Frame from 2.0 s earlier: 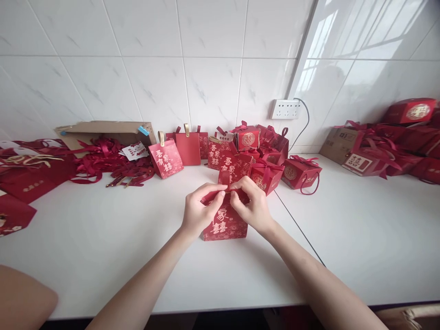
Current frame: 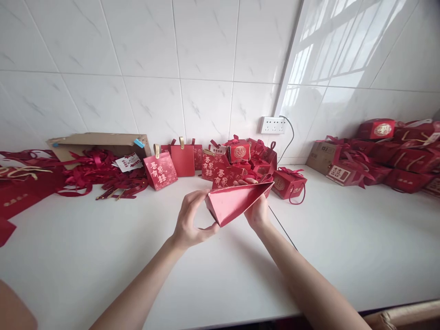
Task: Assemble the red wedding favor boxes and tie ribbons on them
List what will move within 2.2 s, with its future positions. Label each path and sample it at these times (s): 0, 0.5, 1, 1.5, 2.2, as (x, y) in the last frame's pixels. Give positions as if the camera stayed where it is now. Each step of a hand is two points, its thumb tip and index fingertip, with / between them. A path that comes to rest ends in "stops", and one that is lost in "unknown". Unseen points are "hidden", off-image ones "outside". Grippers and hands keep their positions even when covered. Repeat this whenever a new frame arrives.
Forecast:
red favor box with gold characters: (235, 202) (240, 207) (216, 188) (235, 198) (232, 201)
left hand: (217, 217)/(209, 192) (230, 229)/(227, 217) (197, 198)/(193, 187) (230, 226)/(221, 205) (228, 230)/(224, 206)
right hand: (252, 183)/(247, 181) (250, 187)/(227, 190) (241, 184)/(238, 183) (257, 179)/(248, 184) (257, 183)/(248, 187)

